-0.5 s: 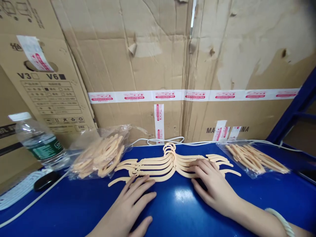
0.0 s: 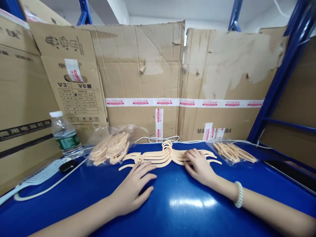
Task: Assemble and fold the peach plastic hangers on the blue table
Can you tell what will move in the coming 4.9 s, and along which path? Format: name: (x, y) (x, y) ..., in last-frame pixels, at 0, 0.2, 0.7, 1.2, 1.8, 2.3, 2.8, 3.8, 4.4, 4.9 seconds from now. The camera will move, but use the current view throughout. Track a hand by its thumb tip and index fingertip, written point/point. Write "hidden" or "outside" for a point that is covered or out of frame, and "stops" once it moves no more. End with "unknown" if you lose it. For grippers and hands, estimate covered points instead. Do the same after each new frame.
peach folding plastic hanger: (170, 159) (170, 159) (170, 159) (170, 159) (170, 159) (170, 160) (175, 149) (169, 156) (169, 159) (167, 160)
left hand: (148, 186)/(157, 180) (149, 186)/(158, 181) (151, 186)/(158, 182) (151, 185)/(157, 181) (149, 184)/(156, 183) (149, 191)/(157, 183) (147, 170)/(143, 168) (148, 170)/(147, 169) (146, 168)/(147, 171) (146, 166)/(143, 168)
right hand: (186, 162)/(183, 161) (186, 162)/(183, 161) (188, 164)/(185, 162) (197, 162)/(193, 164) (194, 164)/(192, 165) (195, 164)/(195, 166) (197, 160)/(199, 162) (198, 167)/(191, 165) (203, 164)/(194, 158) (194, 163)/(191, 160)

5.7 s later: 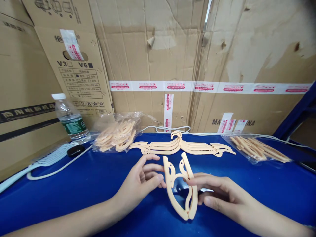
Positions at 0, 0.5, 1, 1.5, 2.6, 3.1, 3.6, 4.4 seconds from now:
peach folding plastic hanger: (182, 188) (184, 184) (183, 190) (180, 192) (175, 185) (175, 180) stops
left hand: (166, 174)/(160, 161) (170, 207)/(180, 174) (171, 209)/(180, 172) (164, 204)/(176, 177) (162, 195)/(170, 187) (160, 192)/(172, 178) (159, 192)/(173, 178) (156, 188)/(167, 174)
right hand: (203, 198)/(189, 184) (205, 202)/(190, 181) (207, 215)/(188, 187) (199, 208)/(184, 175) (201, 212)/(182, 184) (201, 213)/(183, 178) (202, 211)/(186, 174) (212, 157)/(204, 151)

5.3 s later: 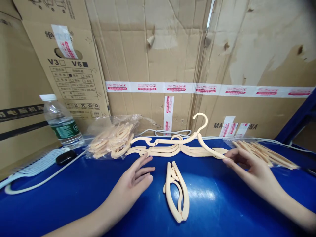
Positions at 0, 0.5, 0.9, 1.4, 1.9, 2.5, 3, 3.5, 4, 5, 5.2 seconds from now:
peach folding plastic hanger: (177, 191) (177, 191) (177, 191) (177, 191) (177, 191) (177, 191) (177, 191) (177, 191) (177, 191) (173, 186) (173, 184)
peach folding plastic hanger: (197, 134) (181, 151) (182, 160) (182, 157) (186, 181) (182, 199) (183, 192) (187, 197) (187, 200) (198, 189) (197, 188)
left hand: (153, 173)/(148, 153) (156, 175)/(155, 157) (156, 173)/(155, 165) (155, 170)/(155, 165) (157, 169)/(155, 167) (168, 181)/(168, 184) (169, 197)/(173, 187) (173, 223)/(184, 191) (172, 233)/(185, 190) outside/(188, 218) outside/(186, 219)
right hand: (223, 159)/(226, 161) (219, 172)/(219, 173) (226, 170)/(214, 164) (227, 167)/(218, 159) (220, 170)/(214, 163) (211, 206)/(199, 198) (213, 221)/(196, 191) (219, 236)/(197, 198) outside/(198, 205) (211, 216)/(195, 182) (210, 212)/(194, 182)

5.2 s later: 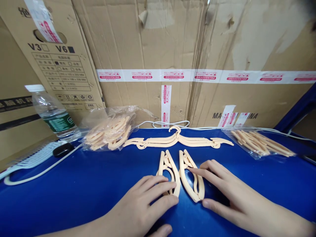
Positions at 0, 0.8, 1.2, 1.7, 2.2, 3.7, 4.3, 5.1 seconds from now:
peach folding plastic hanger: (178, 140) (178, 140) (178, 140) (178, 140) (178, 140) (180, 142) (187, 134) (181, 140)
left hand: (166, 224)/(181, 204) (167, 222)/(179, 204) (166, 220)/(178, 203) (167, 222)/(178, 203) (164, 220)/(179, 202) (154, 184)/(162, 168) (152, 180)/(161, 166) (149, 169)/(147, 142)
right hand: (204, 198)/(190, 171) (203, 195)/(189, 174) (202, 194)/(188, 171) (201, 193)/(188, 169) (203, 194)/(189, 170) (212, 155)/(204, 148) (215, 149)/(215, 151) (216, 158)/(211, 156)

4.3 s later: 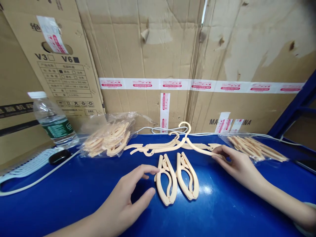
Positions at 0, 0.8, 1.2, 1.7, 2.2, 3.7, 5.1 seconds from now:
peach folding plastic hanger: (185, 140) (180, 146) (174, 149) (177, 152) (175, 152) (181, 187) (192, 187)
left hand: (153, 187)/(161, 172) (150, 176)/(146, 148) (149, 168)/(152, 158) (149, 168)/(151, 159) (149, 166)/(150, 159) (164, 187)/(161, 177) (165, 217)/(175, 199)
right hand: (213, 155)/(213, 156) (214, 164)/(209, 161) (215, 166)/(202, 161) (227, 165)/(213, 159) (213, 164)/(206, 155) (211, 214)/(191, 177) (216, 202)/(196, 177)

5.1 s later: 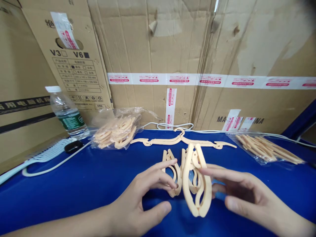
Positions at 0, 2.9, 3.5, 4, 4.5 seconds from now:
peach folding plastic hanger: (197, 180) (204, 166) (201, 168) stops
left hand: (169, 206)/(179, 191) (169, 231)/(185, 219) (172, 233)/(182, 183) (152, 171)/(161, 177) (154, 171)/(159, 173)
right hand: (221, 197)/(201, 172) (204, 173)/(197, 161) (204, 179)/(194, 161) (212, 152)/(205, 143) (213, 151)/(207, 148)

